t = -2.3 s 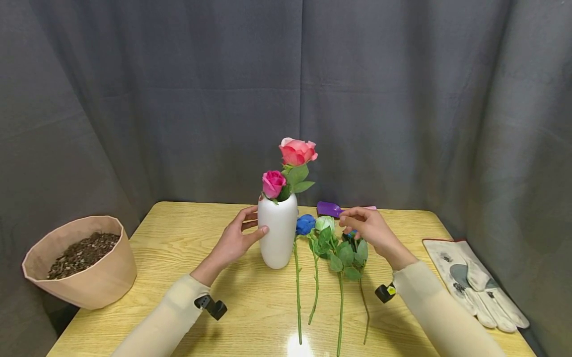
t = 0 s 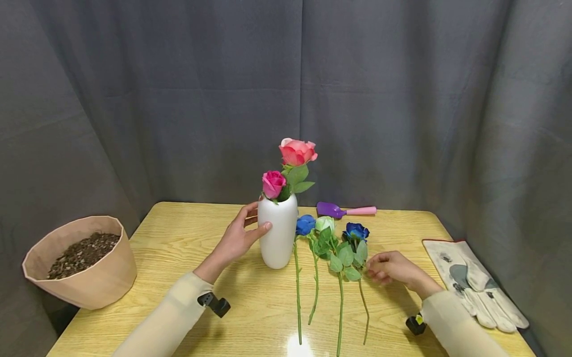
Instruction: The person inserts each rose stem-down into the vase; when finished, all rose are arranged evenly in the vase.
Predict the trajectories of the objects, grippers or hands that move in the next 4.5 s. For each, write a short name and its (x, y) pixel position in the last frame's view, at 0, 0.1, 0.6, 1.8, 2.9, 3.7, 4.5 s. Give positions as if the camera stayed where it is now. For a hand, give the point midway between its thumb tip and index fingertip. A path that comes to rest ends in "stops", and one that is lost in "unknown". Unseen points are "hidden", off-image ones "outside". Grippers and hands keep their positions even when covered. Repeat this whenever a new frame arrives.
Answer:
dark blue rose: (359, 261) (359, 261) (359, 261) (357, 258) (365, 246) (367, 226) (362, 212)
right hand: (364, 261) (363, 263) (361, 272) (358, 277) (363, 261) (359, 240) (352, 226)

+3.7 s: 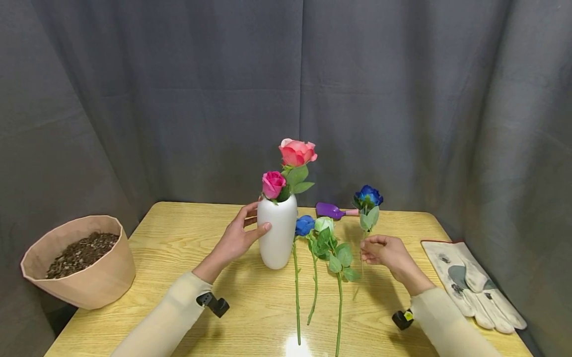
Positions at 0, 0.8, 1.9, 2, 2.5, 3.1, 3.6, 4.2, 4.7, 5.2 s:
dark blue rose: (366, 227) (362, 213) (363, 195) (363, 193) (364, 184) (365, 175) (367, 172) (368, 168) (358, 164) (344, 163)
right hand: (358, 240) (352, 227) (348, 209) (348, 207) (347, 196) (348, 187) (350, 182) (349, 177) (340, 177) (328, 178)

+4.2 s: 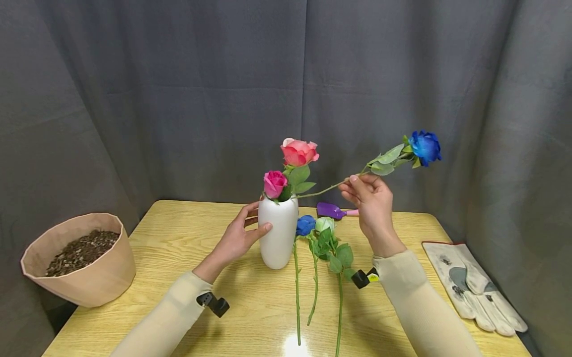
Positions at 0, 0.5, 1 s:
dark blue rose: (369, 168) (359, 164) (345, 163)
right hand: (351, 177) (341, 177) (329, 178)

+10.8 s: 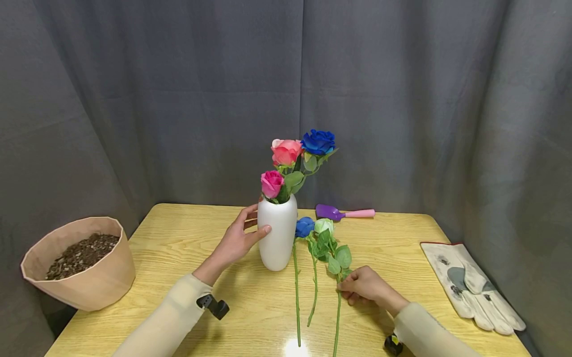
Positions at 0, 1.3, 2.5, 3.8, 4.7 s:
pale green-white rose: (337, 268) (340, 265) (342, 255) (349, 223) (357, 202)
right hand: (338, 283) (339, 277) (342, 263) (344, 231) (350, 206)

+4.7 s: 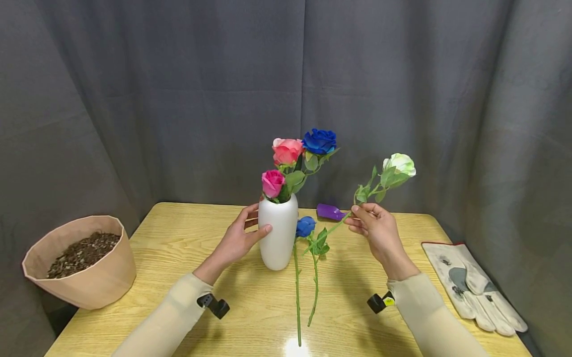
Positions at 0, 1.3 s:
pale green-white rose: (358, 202) (367, 175)
right hand: (351, 206) (355, 180)

